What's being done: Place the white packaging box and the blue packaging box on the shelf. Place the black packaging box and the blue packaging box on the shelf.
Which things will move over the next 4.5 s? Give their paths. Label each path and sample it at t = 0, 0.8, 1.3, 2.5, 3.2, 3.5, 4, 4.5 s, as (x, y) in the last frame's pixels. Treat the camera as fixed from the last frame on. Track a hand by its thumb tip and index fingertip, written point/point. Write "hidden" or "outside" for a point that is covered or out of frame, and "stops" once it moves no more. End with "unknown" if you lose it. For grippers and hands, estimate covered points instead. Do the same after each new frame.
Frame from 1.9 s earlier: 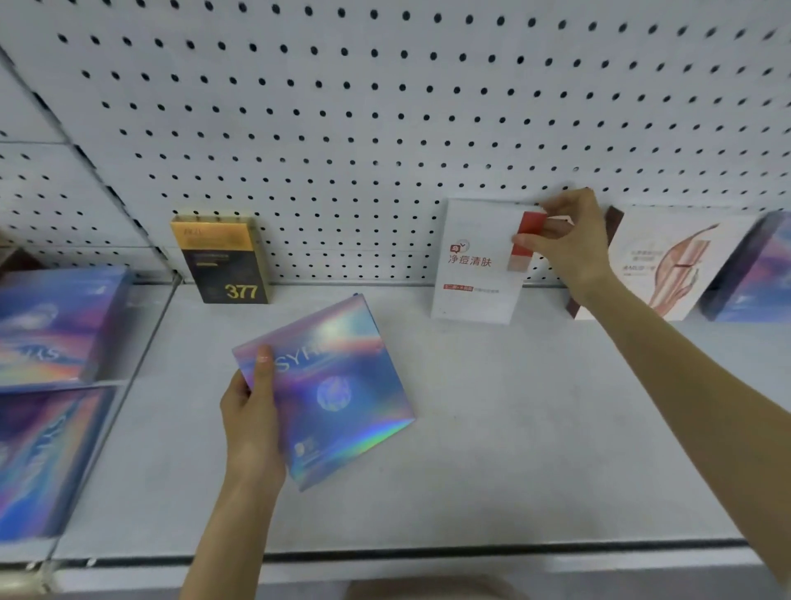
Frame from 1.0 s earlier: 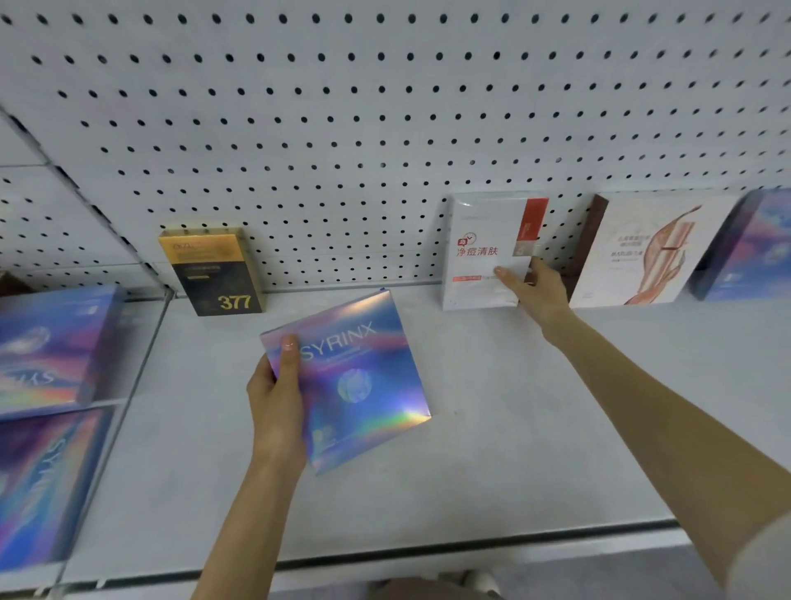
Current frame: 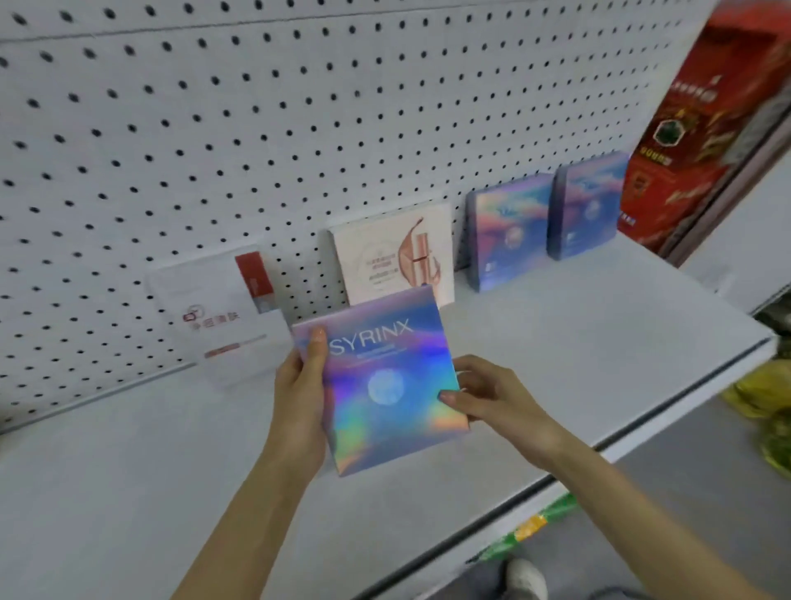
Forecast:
blue holographic SYRINX box: (383, 377) (611, 219) (603, 211) hidden hidden hidden hidden hidden
left hand: (326, 326)/(350, 338) (608, 221)/(591, 184) (586, 263)/(580, 223) outside unknown
right hand: (436, 396)/(434, 380) (649, 230)/(642, 216) (615, 231)/(616, 216) outside unknown

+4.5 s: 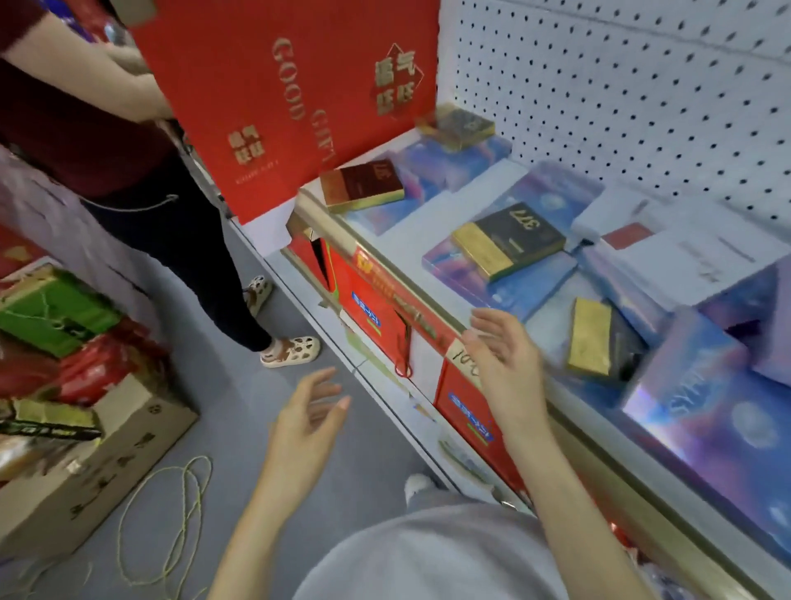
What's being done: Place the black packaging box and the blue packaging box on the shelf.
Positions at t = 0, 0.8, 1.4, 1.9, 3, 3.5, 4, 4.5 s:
black and gold 377 box: (509, 239) (498, 254) (414, 187) (377, 192) (457, 384) outside hidden hidden
blue holographic SYRINX box: (501, 275) (501, 275) (501, 275) (502, 271) (595, 503) outside hidden hidden
left hand: (346, 401)/(341, 373) (439, 238)/(447, 225) (389, 175)/(397, 145) (374, 150)/(385, 151) (467, 341)/(498, 343) outside unknown
right hand: (465, 334)/(468, 314) (486, 251)/(551, 238) (484, 258)/(481, 258) (481, 272)/(526, 314) (504, 523)/(550, 505) outside unknown

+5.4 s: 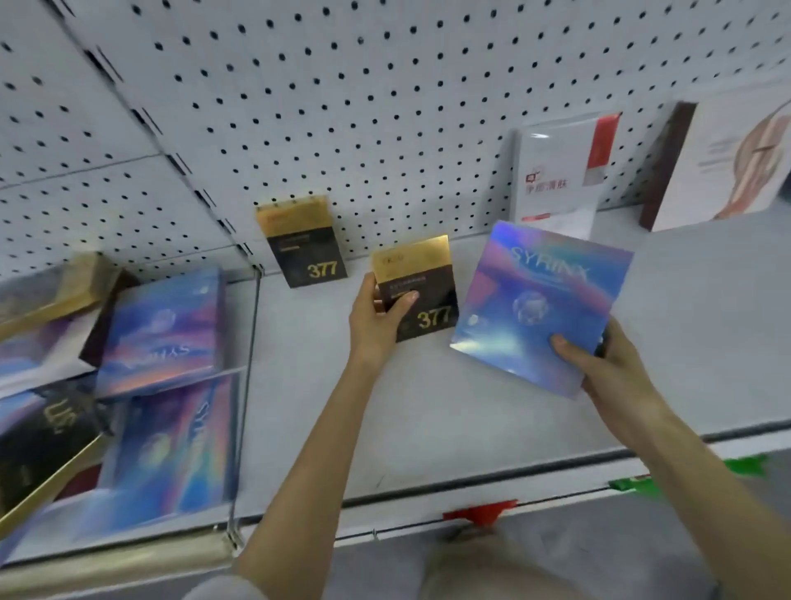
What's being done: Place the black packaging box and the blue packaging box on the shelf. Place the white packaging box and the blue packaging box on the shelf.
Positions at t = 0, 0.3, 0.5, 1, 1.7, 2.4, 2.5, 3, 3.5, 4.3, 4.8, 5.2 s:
black and gold 377 box: (417, 288) (419, 230) (416, 227) (408, 222) (422, 231) stops
blue holographic SYRINX box: (541, 307) (532, 279) (539, 275) (545, 273) (729, 290) outside outside outside outside hidden hidden hidden
left hand: (415, 292)/(398, 273) (413, 243)/(396, 223) (409, 240)/(393, 221) (403, 235)/(395, 228) (600, 297)/(603, 293) outside outside outside outside outside outside outside
right hand: (555, 334)/(563, 303) (541, 314)/(549, 281) (547, 315)/(553, 284) (552, 310)/(557, 283) (758, 327)/(742, 295) outside outside outside outside outside outside outside

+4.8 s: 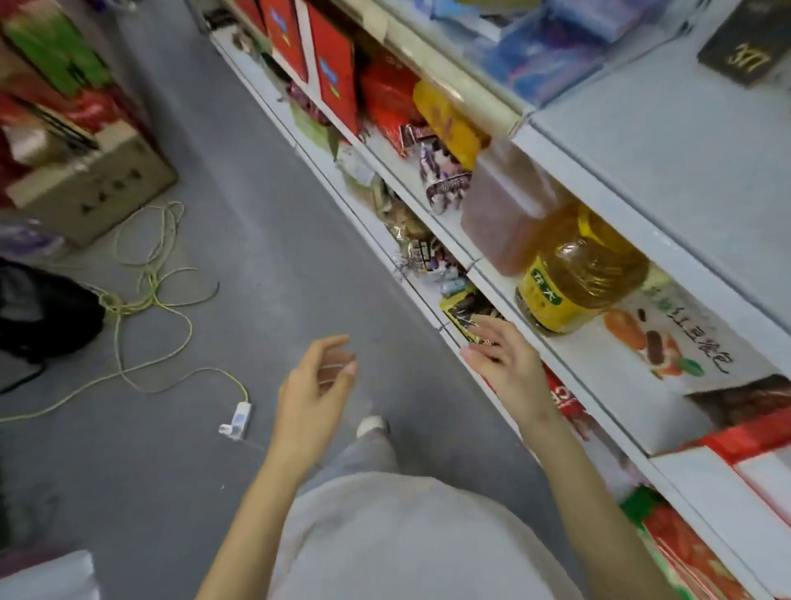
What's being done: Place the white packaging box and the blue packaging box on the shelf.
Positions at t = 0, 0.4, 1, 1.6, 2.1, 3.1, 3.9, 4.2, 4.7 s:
white box with red patch: hidden hidden outside outside outside outside outside outside (583, 5)
blue holographic SYRINX box: hidden hidden outside outside outside outside outside (344, 60) (636, 141)
left hand: (353, 367)/(356, 342) (251, 178)/(244, 155) outside outside outside outside outside outside outside
right hand: (458, 349)/(468, 315) (323, 158)/(328, 119) outside outside outside outside outside (344, 64)/(372, 27) (751, 59)/(774, 70)

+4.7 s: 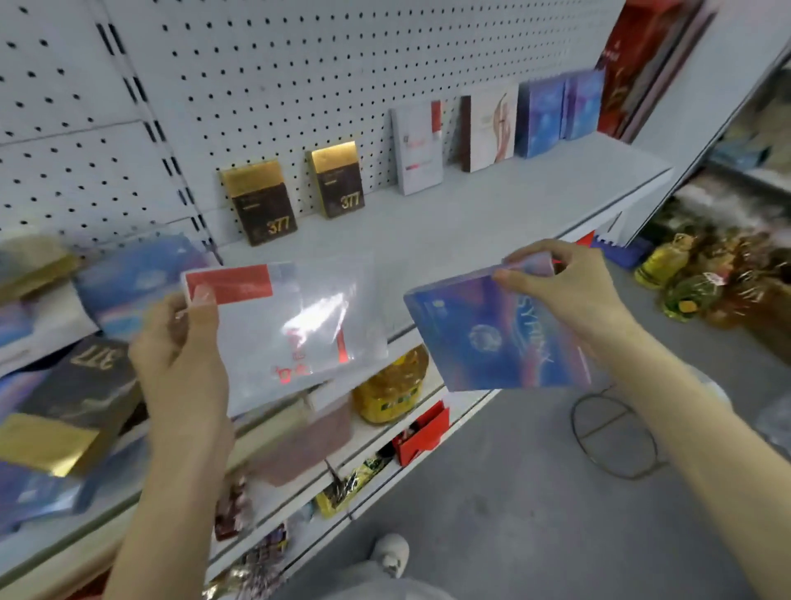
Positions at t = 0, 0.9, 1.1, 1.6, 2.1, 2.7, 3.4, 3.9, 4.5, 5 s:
white box with red patch: (290, 332) (459, 207) (454, 197) (439, 182) (408, 155) (406, 157) (409, 166) stops
blue holographic SYRINX box: (497, 332) (553, 148) (545, 138) (518, 151) (511, 156) (512, 155) (606, 121) (610, 100) (596, 101) (608, 95)
left hand: (197, 284)/(220, 292) (433, 170)/(444, 176) (433, 153)/(440, 163) (436, 150)/(426, 139) (419, 131)/(416, 112) (410, 133)/(401, 104) (572, 98)/(554, 98) (563, 119)/(554, 99) (545, 121)/(546, 100) (579, 149)/(560, 132)
right hand: (490, 266)/(504, 261) (535, 119)/(539, 116) (515, 123)/(515, 120) (516, 148)/(497, 132) (515, 149)/(499, 127) (520, 147)/(501, 120) (611, 114)/(599, 103) (612, 94)/(599, 85) (585, 118)/(581, 82) (591, 147)/(585, 112)

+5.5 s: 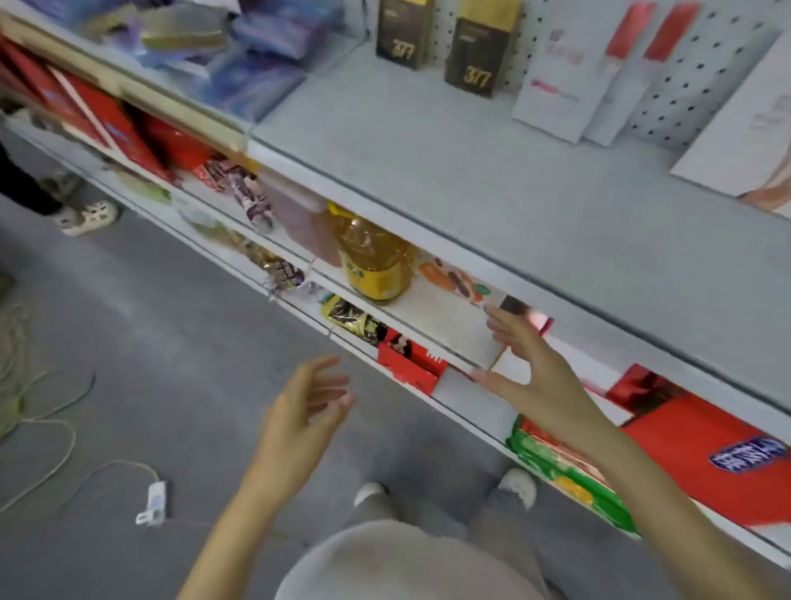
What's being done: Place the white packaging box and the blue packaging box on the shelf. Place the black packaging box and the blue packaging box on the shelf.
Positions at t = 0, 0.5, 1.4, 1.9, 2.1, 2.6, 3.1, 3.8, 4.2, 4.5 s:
left hand: (353, 399)/(348, 362) (179, 352)/(155, 322) (6, 172)/outside outside outside outside outside outside outside outside
right hand: (470, 372)/(482, 304) (221, 327)/(205, 270) (57, 118)/(46, 91) outside outside outside outside outside outside outside

